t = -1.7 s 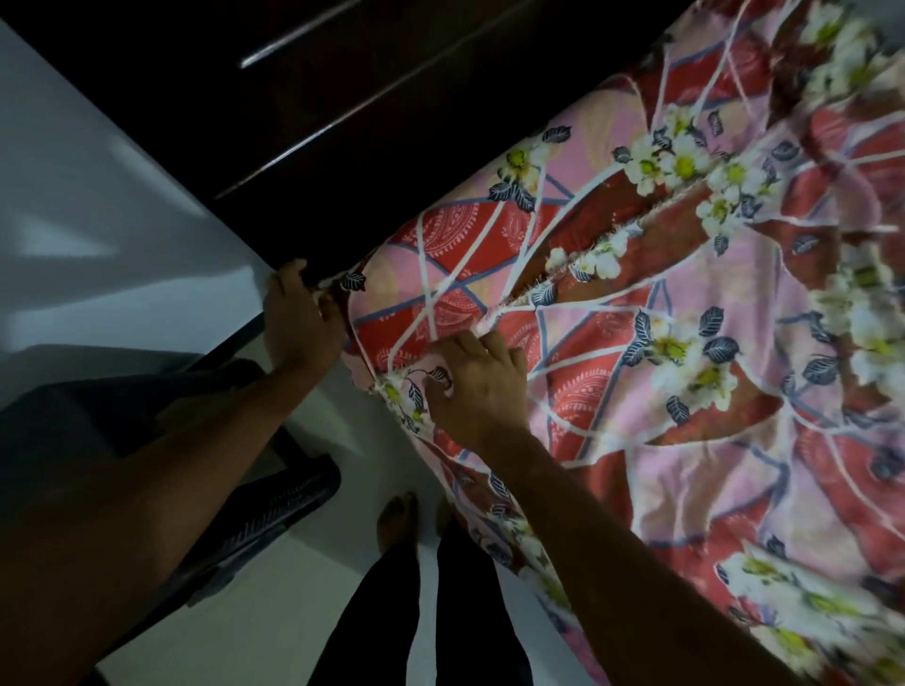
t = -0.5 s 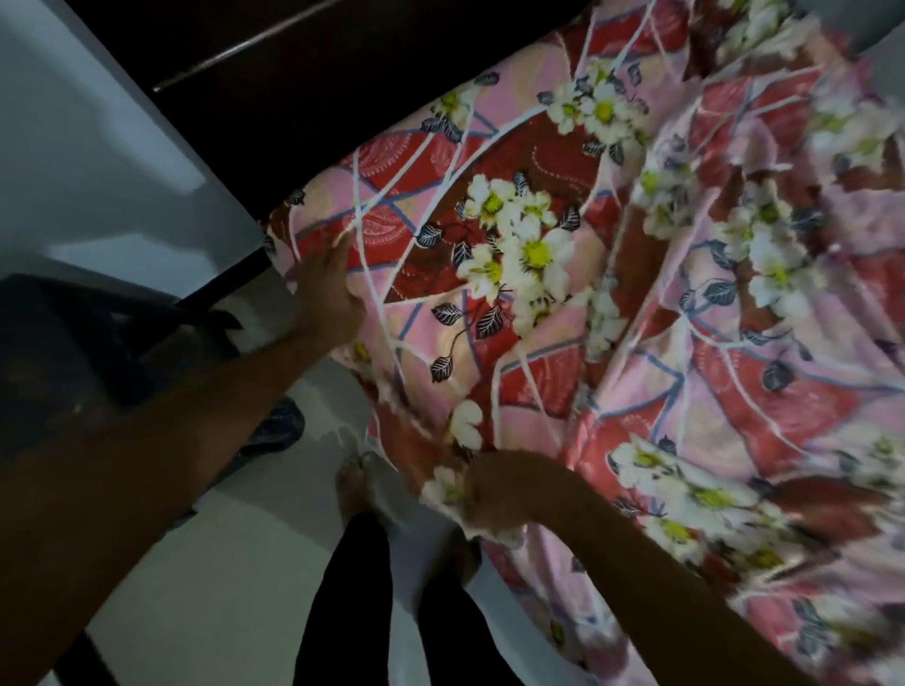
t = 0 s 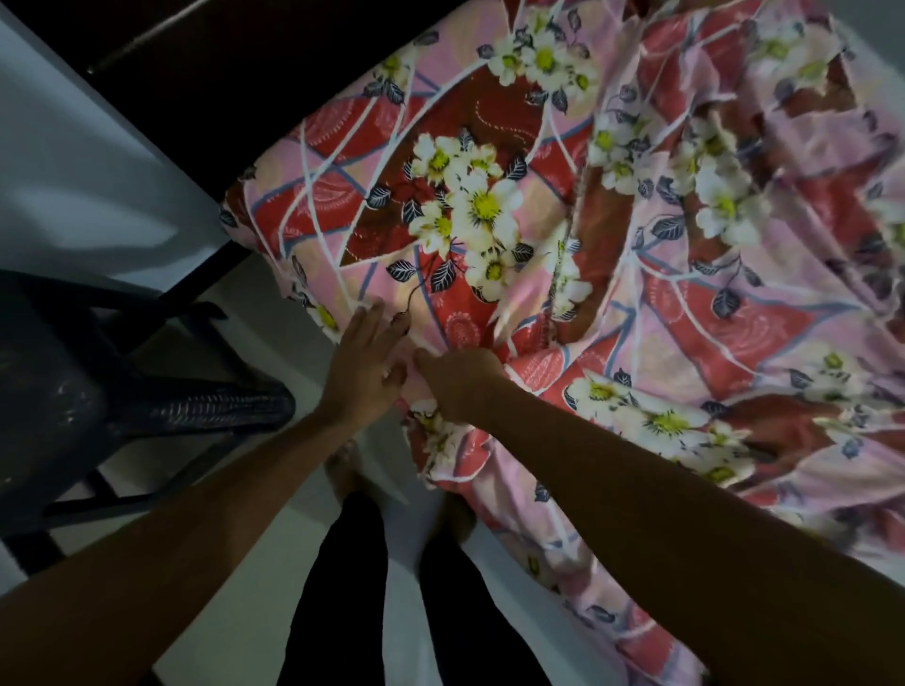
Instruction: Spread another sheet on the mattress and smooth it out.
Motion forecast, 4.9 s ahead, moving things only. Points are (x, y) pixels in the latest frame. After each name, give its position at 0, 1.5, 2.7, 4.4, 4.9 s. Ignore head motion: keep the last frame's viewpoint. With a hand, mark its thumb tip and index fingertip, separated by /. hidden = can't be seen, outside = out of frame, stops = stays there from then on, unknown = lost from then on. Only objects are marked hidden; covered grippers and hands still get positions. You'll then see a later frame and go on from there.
pink and red floral bedsheet: (608, 283) (681, 419) (789, 398) (811, 363) (857, 319)
left hand: (406, 359)/(403, 317) (650, 558)/(704, 502) (797, 462)/(818, 426) outside outside

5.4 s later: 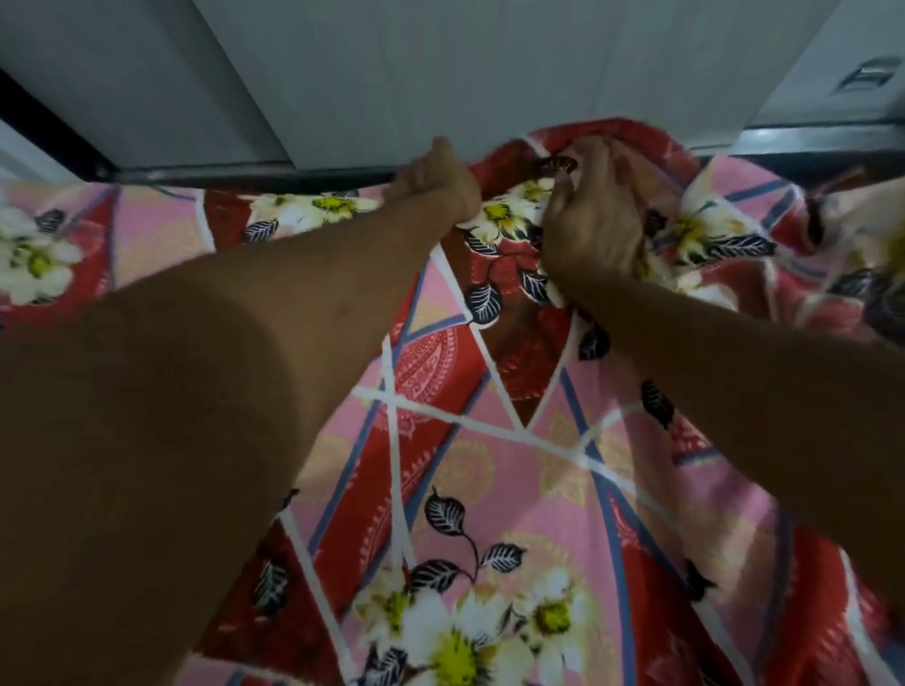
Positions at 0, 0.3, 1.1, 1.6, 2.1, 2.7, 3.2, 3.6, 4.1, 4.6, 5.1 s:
pink and red floral bedsheet: (495, 438) (492, 433) (556, 471) (588, 533) (697, 559) (669, 498) (624, 451) (622, 441) (675, 457) (677, 489) (727, 478)
left hand: (457, 187)/(438, 153) (484, 167)/(454, 191) (559, 214)/(512, 223) (659, 263)/(609, 217) (794, 278)/(744, 218) (695, 151)/(682, 142) (652, 173)/(627, 192) (574, 133)/(574, 135) (780, 159)/(752, 163) (888, 290)/(833, 230) outside
right hand: (574, 174)/(575, 162) (550, 183)/(556, 230) (764, 266)/(857, 178) outside outside (857, 248)/(887, 198) (846, 259)/(893, 207) (857, 260)/(901, 211) (855, 259)/(891, 212) outside outside

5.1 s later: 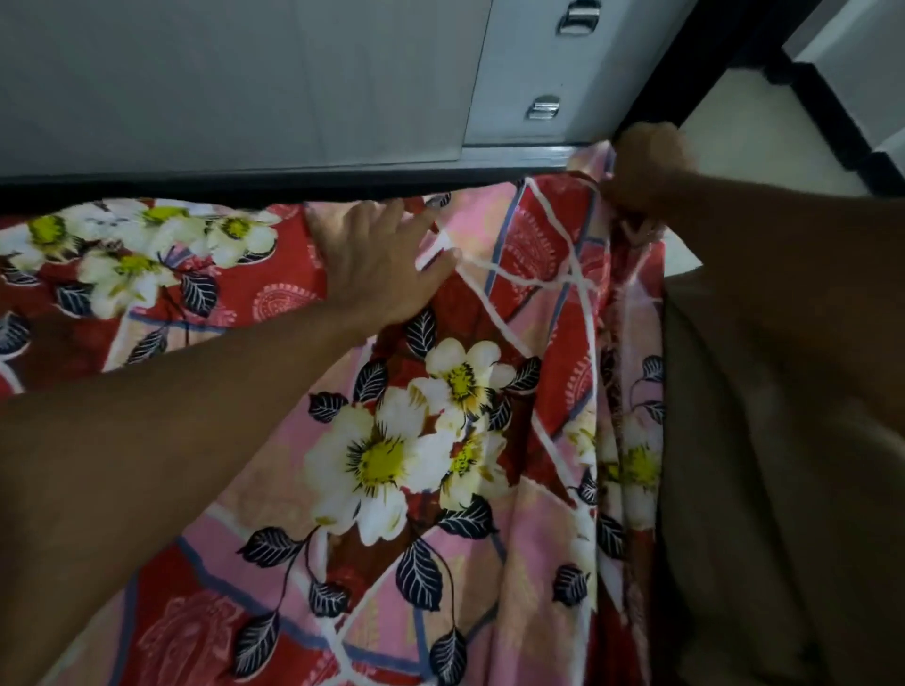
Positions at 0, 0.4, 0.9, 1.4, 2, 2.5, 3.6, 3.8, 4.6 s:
pink and red floral bedsheet: (339, 453) (358, 452) (272, 547) outside hidden hidden hidden outside outside
left hand: (459, 249)/(433, 209) (464, 224)/(417, 215) (425, 549)/(412, 512) outside outside outside outside outside outside
right hand: (607, 170)/(630, 161) (567, 158)/(574, 159) (532, 623)/(544, 558) outside outside outside outside outside outside

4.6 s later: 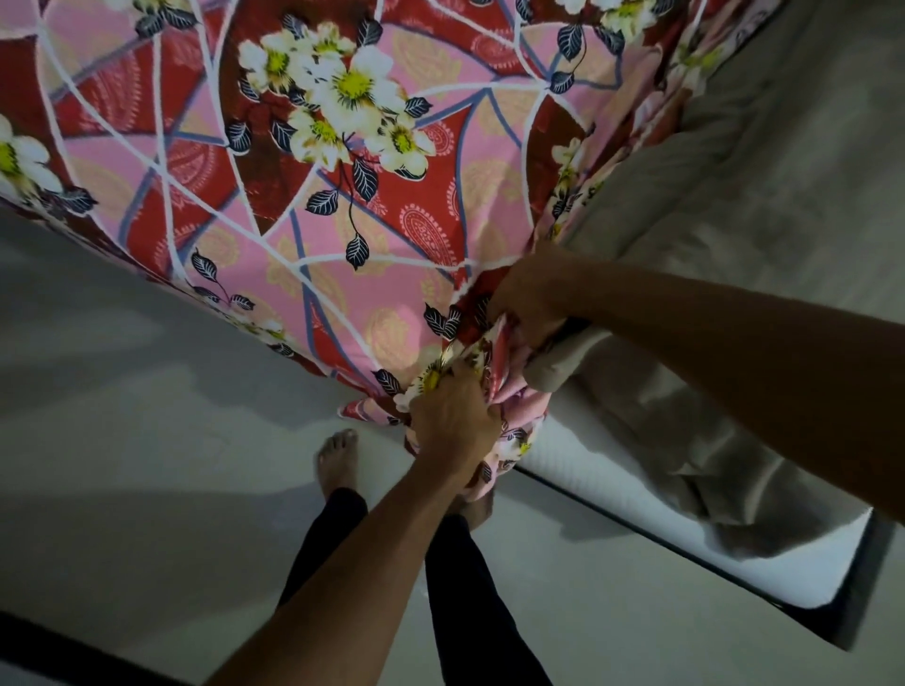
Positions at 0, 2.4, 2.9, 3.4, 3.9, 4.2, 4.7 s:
pink and red floral bedsheet: (339, 156) outside stops
stack of grey-brown pillows: (756, 255) (705, 262) (791, 216) outside (349, 81) (360, 62) (362, 48)
left hand: (506, 393)/(465, 382) (870, 151)/(804, 108) unknown
right hand: (522, 340)/(491, 316) outside/(893, 339) outside unknown

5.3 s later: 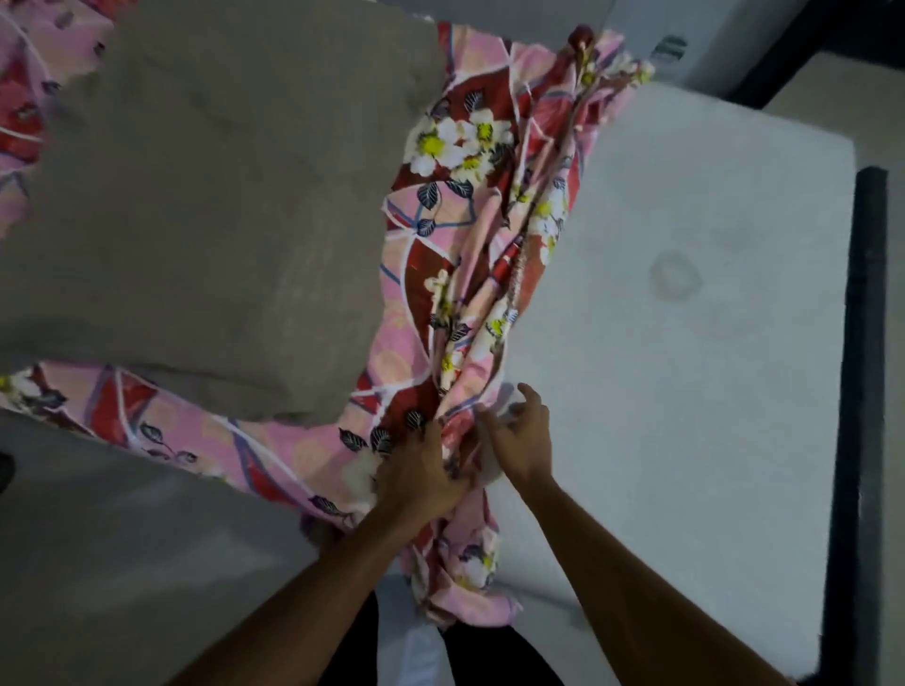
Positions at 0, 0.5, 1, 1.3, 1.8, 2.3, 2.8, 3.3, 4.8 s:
pink and red floral bedsheet: (424, 283) (433, 317) (469, 369) (503, 393) (567, 425) (632, 434) (664, 455) (661, 451) (689, 427)
left hand: (476, 467)/(441, 427) (492, 464)/(487, 455) (669, 559)/(663, 551) (782, 674)/(758, 669) outside outside outside outside outside
right hand: (477, 401)/(508, 386) (563, 443)/(546, 455) (669, 498)/(665, 517) (682, 493)/(630, 477) (814, 529)/(817, 517) outside/(885, 580) outside outside/(892, 507) outside

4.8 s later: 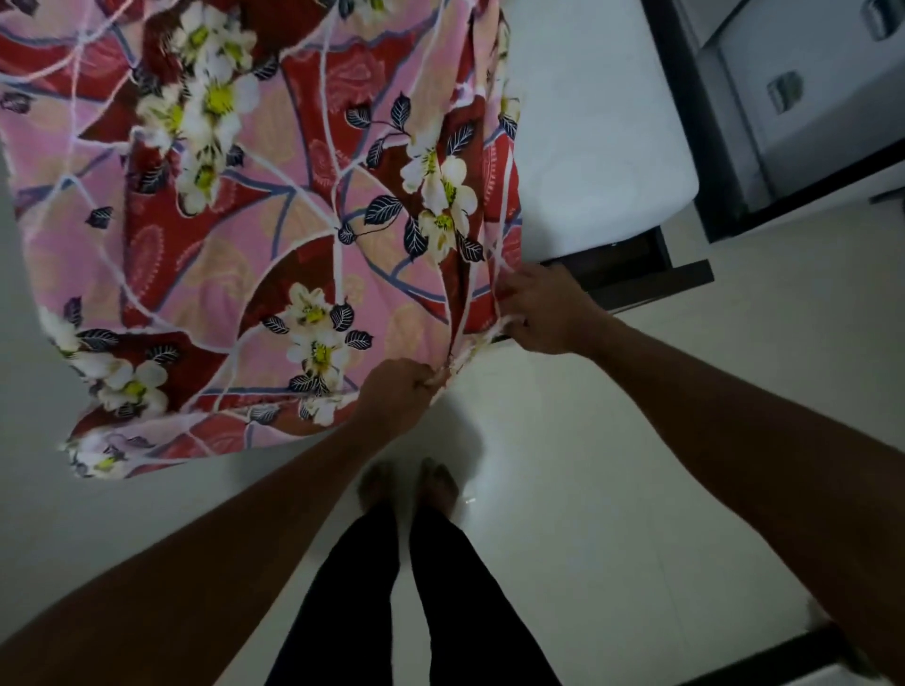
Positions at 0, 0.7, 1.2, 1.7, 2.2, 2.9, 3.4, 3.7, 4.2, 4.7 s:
pink and red floral bedsheet: (269, 198) (310, 144) (375, 108) (476, 89) (491, 77) (471, 53) (464, 38) (459, 64) (493, 44) (479, 80)
left hand: (437, 376)/(425, 397) (499, 270)/(502, 278) (565, 171)/(539, 161) (691, 212)/(662, 186) (672, 164)/(656, 122) (634, 88)/(605, 50) (680, 113)/(671, 83) (683, 121)/(665, 98) outside (675, 105)/(652, 73)
right hand: (502, 326)/(490, 310) (555, 233)/(557, 240) (558, 129)/(568, 135) (716, 203)/(739, 207) (710, 222)/(718, 220) (655, 73)/(644, 98) (724, 72)/(722, 89) (655, 119)/(656, 135) outside (657, 115)/(652, 125)

